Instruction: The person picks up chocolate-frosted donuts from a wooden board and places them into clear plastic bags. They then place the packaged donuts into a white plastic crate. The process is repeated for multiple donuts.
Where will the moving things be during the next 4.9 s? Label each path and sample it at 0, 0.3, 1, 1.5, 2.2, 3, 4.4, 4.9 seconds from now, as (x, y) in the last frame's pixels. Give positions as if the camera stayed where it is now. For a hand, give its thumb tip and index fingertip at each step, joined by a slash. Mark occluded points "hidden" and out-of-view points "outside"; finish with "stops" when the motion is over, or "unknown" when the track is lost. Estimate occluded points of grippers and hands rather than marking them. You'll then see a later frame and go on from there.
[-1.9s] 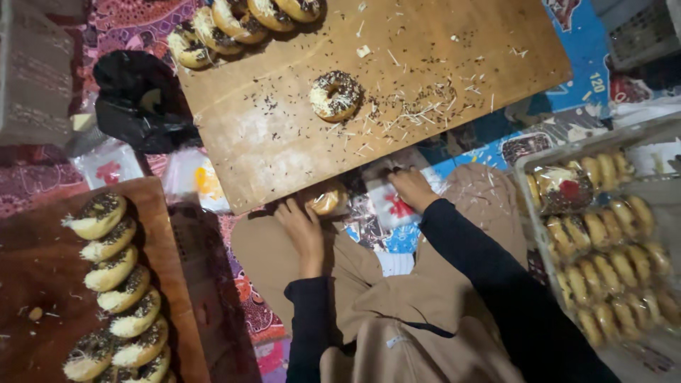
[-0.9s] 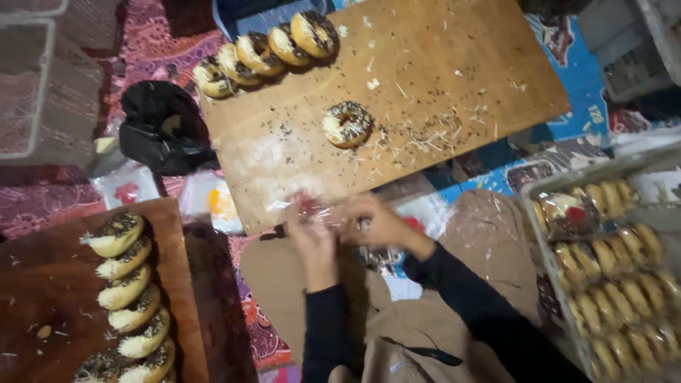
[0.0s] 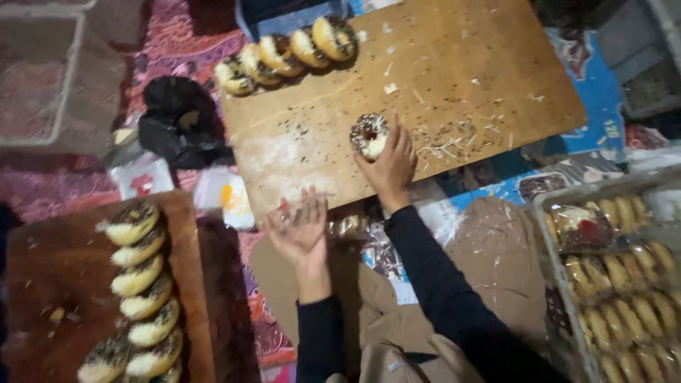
chocolate and cheese donut: (371, 136) (371, 209) (375, 229) (386, 251) (407, 270) (321, 287) (394, 232) (676, 216)
donut wrapped in plastic: (347, 224) (347, 224) (347, 224) (347, 224) (347, 224) (347, 224) (347, 224) (368, 228)
clear plastic bag with red logo: (298, 216) (310, 208) (370, 229) (387, 253) (413, 272) (323, 288) (395, 232) (673, 220)
left hand: (265, 217)/(285, 198) (280, 210)/(297, 190) (352, 240)/(362, 181) (371, 241)/(365, 216) (379, 291)/(385, 284) (303, 299)/(303, 303) (397, 252)/(385, 217) (410, 247)/(398, 213)
right hand: (353, 156)/(400, 111) (363, 230)/(426, 160) (376, 251)/(431, 193) (407, 269)/(391, 227) (418, 259)/(418, 231) (354, 307)/(349, 279) (535, 267)/(547, 243) (649, 232)/(665, 218)

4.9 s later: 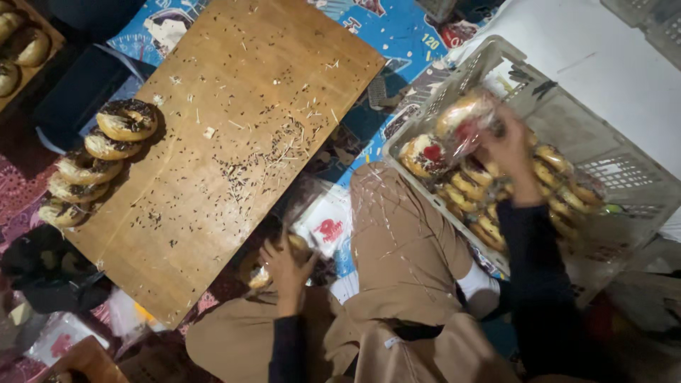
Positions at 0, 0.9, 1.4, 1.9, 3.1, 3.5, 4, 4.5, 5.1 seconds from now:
donut wrapped in plastic: (295, 248) (381, 203) (449, 126) stops
donut wrapped in plastic: (255, 272) (255, 272) (301, 262) (340, 253) (482, 102) stops
chocolate and cheese donut: (128, 119) (128, 119) (128, 119) (128, 119) (128, 119) (128, 119) (128, 119) (128, 119) (107, 117)
clear plastic bag with red logo: (328, 228) (328, 228) (328, 228) (328, 228) (325, 234) (311, 244) (313, 227) (245, 193) (173, 295)
left hand: (313, 257)/(287, 234) (338, 182)/(396, 189) (288, 275)/(259, 261) (335, 261)/(334, 245) (256, 330)/(262, 318) (279, 266)/(265, 264) (291, 252)/(283, 237) (242, 258)/(232, 248) (107, 330)/(114, 307)
right hand: (463, 139)/(468, 120) (421, 183)/(420, 152) (459, 112)/(466, 106) (388, 257)/(380, 207) (307, 232)/(304, 227) (305, 235)/(301, 234) (316, 251)/(302, 245) (232, 253)/(193, 229) (90, 130)/(105, 80)

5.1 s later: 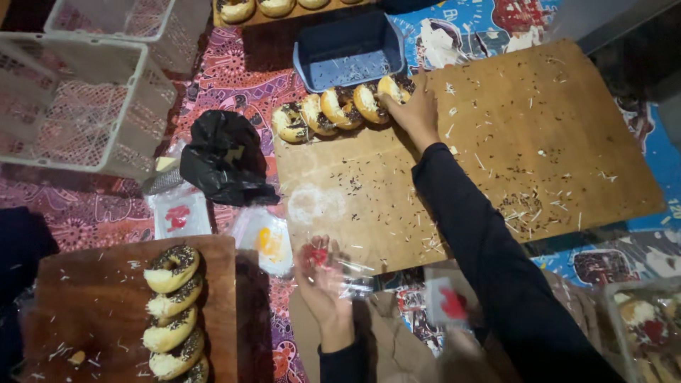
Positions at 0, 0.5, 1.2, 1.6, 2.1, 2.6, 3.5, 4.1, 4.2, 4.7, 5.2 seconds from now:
chocolate and cheese donut: (396, 91) (440, 208) (455, 333) (436, 323) (472, 381) outside (360, 344) (403, 293) stops
clear plastic bag with red logo: (332, 266) (323, 308) (387, 288) (431, 319) (470, 380) outside (364, 345) (403, 293) stops
clear plastic bag with red logo: (449, 301) (449, 301) (449, 301) (449, 301) (449, 301) (449, 301) (449, 301) (454, 304) (467, 302) (436, 231) (324, 227)
left hand: (289, 263)/(304, 246) (286, 302)/(303, 286) (360, 298)/(389, 268) (417, 321)/(436, 284) (449, 348)/(445, 323) outside (344, 362)/(341, 366) (464, 308)/(451, 293) (484, 309)/(480, 309) (483, 286)/(494, 262) (289, 228)/(289, 202)
right hand: (384, 96)/(427, 67) (451, 241)/(476, 179) (445, 360)/(520, 311) (466, 354)/(510, 316) outside/(503, 370) outside (400, 343)/(399, 341) (471, 322)/(470, 319) (484, 334)/(476, 322) (439, 261)/(426, 235) (357, 254)/(340, 235)

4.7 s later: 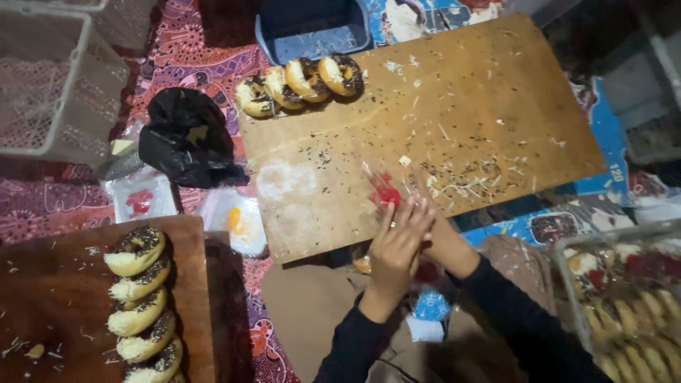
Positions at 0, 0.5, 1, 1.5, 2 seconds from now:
chocolate and cheese donut: (340, 74) (340, 74) (356, 113) (359, 199) (413, 303)
clear plastic bag with red logo: (387, 194) (272, 193) (260, 256) (283, 279) (363, 277)
left hand: (424, 233)/(430, 208) (233, 195)/(232, 171) (215, 260)/(234, 226) (247, 277)/(269, 243) (340, 294)/(342, 245)
right hand: (388, 219)/(375, 195) (306, 218)/(289, 201) (347, 131)/(366, 80) (349, 225)/(384, 165) (385, 320)/(443, 257)

